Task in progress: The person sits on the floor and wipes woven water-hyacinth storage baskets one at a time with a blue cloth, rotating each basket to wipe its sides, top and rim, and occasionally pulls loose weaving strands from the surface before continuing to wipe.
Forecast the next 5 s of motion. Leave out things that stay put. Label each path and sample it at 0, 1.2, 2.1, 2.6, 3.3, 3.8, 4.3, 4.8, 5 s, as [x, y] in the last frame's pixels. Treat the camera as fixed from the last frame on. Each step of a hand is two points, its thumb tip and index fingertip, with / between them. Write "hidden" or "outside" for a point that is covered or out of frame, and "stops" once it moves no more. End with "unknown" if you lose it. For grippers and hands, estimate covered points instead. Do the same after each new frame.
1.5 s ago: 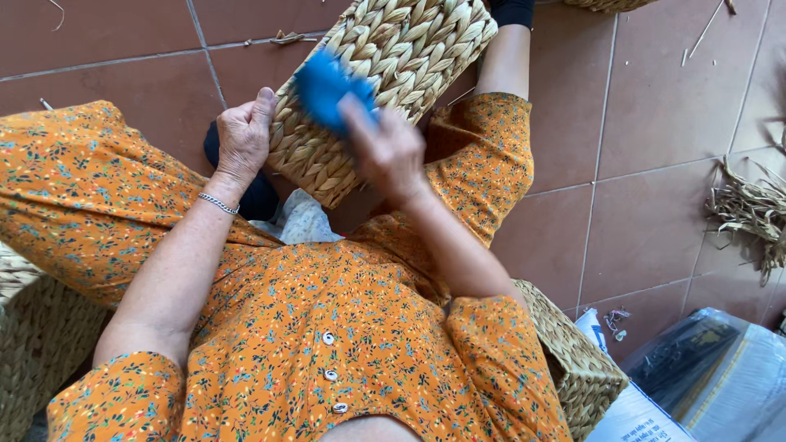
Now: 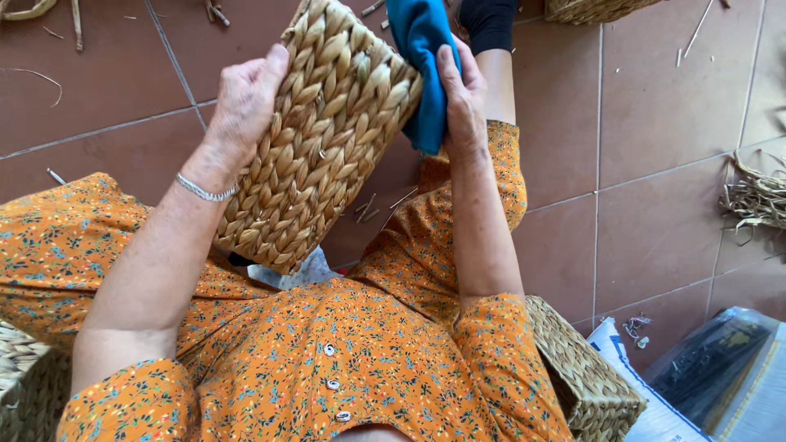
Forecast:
woven water-hyacinth basket: [317, 135] [312, 162] [316, 146] [310, 162] [312, 160] [323, 148] [323, 141] [317, 160] [328, 134]
blue cloth: [425, 64] [392, 74] [261, 164] [361, 89] [373, 88] [296, 207] [276, 227] [364, 75] [264, 217]
left hand: [274, 52]/[287, 83] [238, 188]/[255, 194] [198, 159]/[244, 185] [221, 168]/[248, 189] [227, 167]/[248, 187] [229, 163]/[248, 180] [219, 167]/[248, 178] [233, 172]/[257, 188] [226, 161]/[254, 175]
right hand: [449, 43]/[439, 21] [373, 79]/[389, 37] [286, 209]/[270, 173] [344, 50]/[366, 6] [365, 55]/[384, 16] [335, 230]/[313, 208] [312, 249]/[285, 226] [344, 56]/[364, 18] [297, 249]/[270, 222]

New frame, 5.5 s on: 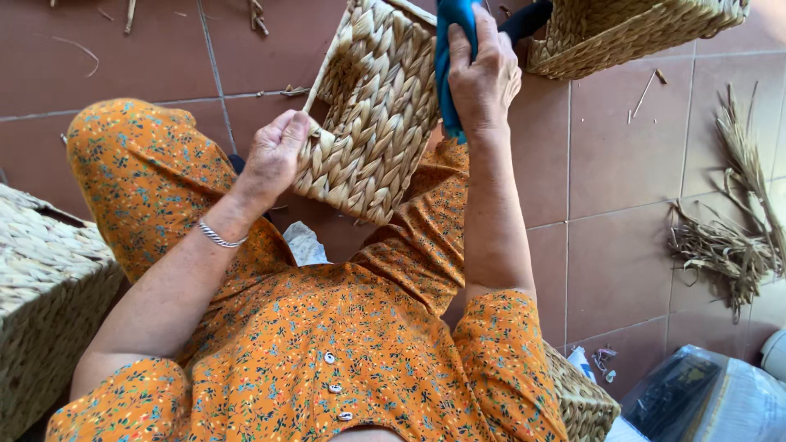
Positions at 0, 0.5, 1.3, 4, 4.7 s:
woven water-hyacinth basket: [371, 108] [337, 155] [375, 79] [352, 97] [358, 85]
blue cloth: [453, 52] [436, 97] [330, 152] [406, 52] [423, 24]
left hand: [303, 115]/[315, 135] [338, 52]/[332, 83] [297, 117]/[299, 125] [280, 92]/[282, 115] [307, 125]/[291, 120]
right hand: [452, 31]/[472, 4] [454, 95]/[445, 82] [349, 192]/[339, 158] [405, 25]/outside outside

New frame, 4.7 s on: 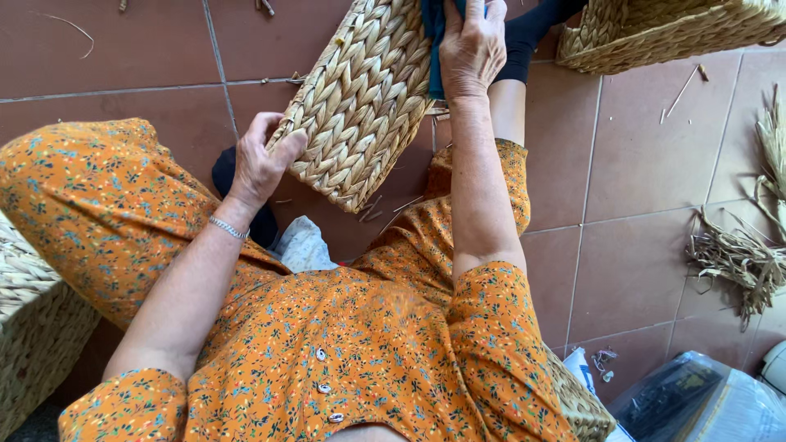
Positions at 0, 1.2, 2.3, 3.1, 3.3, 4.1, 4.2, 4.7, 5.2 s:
woven water-hyacinth basket: [362, 96] [318, 139] [312, 142] [318, 137] [324, 133] [318, 134] [317, 140] stops
blue cloth: [437, 34] [368, 117] [421, 109] [346, 106] [240, 200] [228, 183] [301, 137] [335, 131] [426, 95]
left hand: [304, 141]/[288, 130] [192, 100]/[219, 82] [208, 127]/[212, 114] [208, 130]/[220, 114] [207, 133]/[230, 117] [206, 124]/[236, 111] [206, 121]/[232, 108] [207, 123]/[235, 107] [209, 126]/[241, 110]
right hand: outside [351, 146]/[386, 99] [396, 105]/[428, 77] [337, 135]/[352, 90] [286, 229]/[268, 192] [276, 203]/[260, 169] [325, 164]/[325, 127] [324, 162]/[339, 118] [415, 82]/[448, 50]

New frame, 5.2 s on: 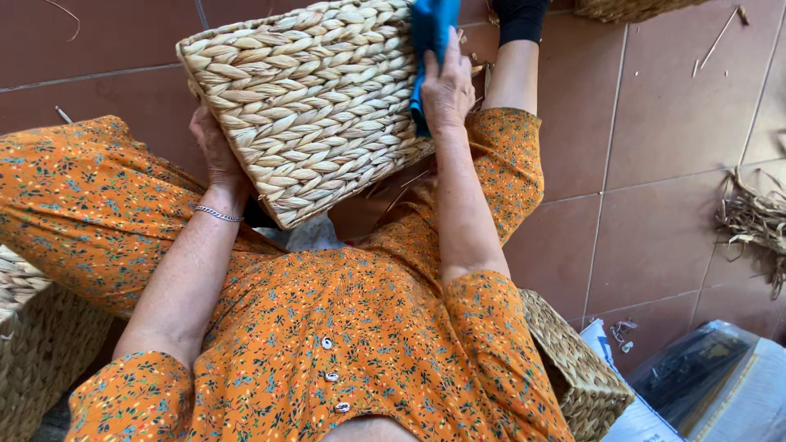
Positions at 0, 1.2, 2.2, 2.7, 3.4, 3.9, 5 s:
woven water-hyacinth basket: [313, 108] [322, 100] [316, 102] [320, 71] [345, 68] [341, 70] [345, 65]
blue cloth: [431, 49] [246, 137] [413, 21] [491, 24] outside outside [401, 48]
left hand: [194, 96]/[230, 78] [198, 102]/[229, 82] [195, 76]/[220, 74] [168, 45]/[217, 20] [234, 77]/[216, 64] [232, 78]/[223, 57] [256, 81]/[210, 46]
right hand: [418, 34]/outside [303, 160]/[274, 121] [405, 5]/outside outside [404, 44]/outside [439, 14]/outside [447, 40]/[417, 27]

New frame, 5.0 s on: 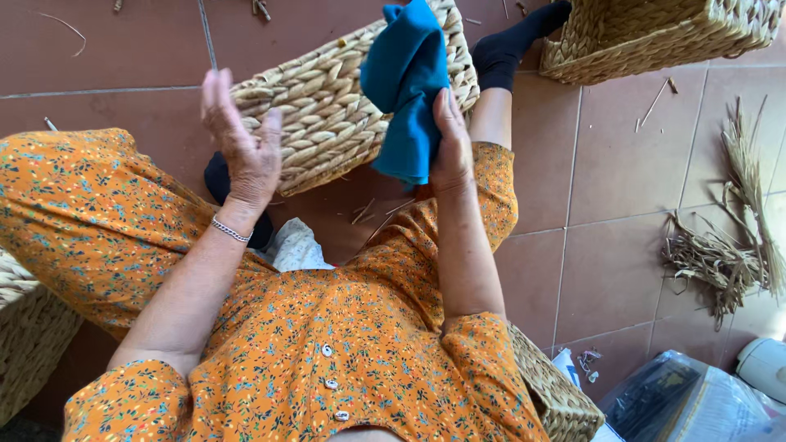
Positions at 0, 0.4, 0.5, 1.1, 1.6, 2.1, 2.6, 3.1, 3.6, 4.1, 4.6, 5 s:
blue cloth: [407, 88] [368, 122] [360, 121] [344, 126] [354, 112] [356, 132] [351, 140] [334, 128] [353, 97] [272, 134] [411, 45] [360, 57]
left hand: [276, 106]/[235, 73] [349, 114]/[343, 105] [334, 99]/[333, 99] [309, 84]/[314, 75] [345, 115]/[345, 91] [348, 135]/[345, 108] [350, 157]/[347, 125] [346, 137]/[328, 103] [281, 133]/[271, 113] [243, 124]/[218, 103] [242, 120]/[215, 96] [250, 120]/[221, 93]
right hand: [447, 84]/[420, 73] [404, 107]/[368, 95] [403, 114]/[374, 99] [383, 134]/[363, 102] [397, 115]/[377, 97] [399, 113]/[366, 106] [380, 115]/[361, 102] [348, 153]/[368, 112] [376, 131]/[391, 88] [317, 162]/[307, 119] [397, 83]/[419, 40] [397, 92]/[389, 44]

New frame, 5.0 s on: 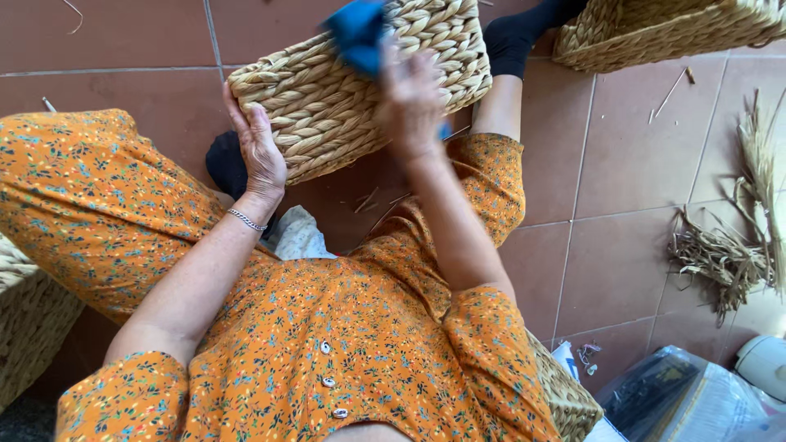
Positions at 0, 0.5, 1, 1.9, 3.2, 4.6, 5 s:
woven water-hyacinth basket: [354, 88] [364, 85] [364, 89] [404, 97] [331, 143] [338, 135] [363, 127]
blue cloth: [364, 42] [266, 111] [514, 52] [313, 158] [398, 29] [417, 42] [304, 183]
left hand: [253, 104]/[224, 77] [255, 106]/[222, 80] [253, 108]/[228, 79] [229, 81]/[263, 81] [262, 117]/[272, 138] [269, 117]/[280, 139] [266, 125]/[280, 145]
right hand: [401, 79]/[394, 28] [301, 146]/[292, 99] [510, 29]/[512, 24] [335, 208]/[348, 167] [376, 81]/[406, 36] [408, 86]/[440, 55] [350, 210]/[345, 172]

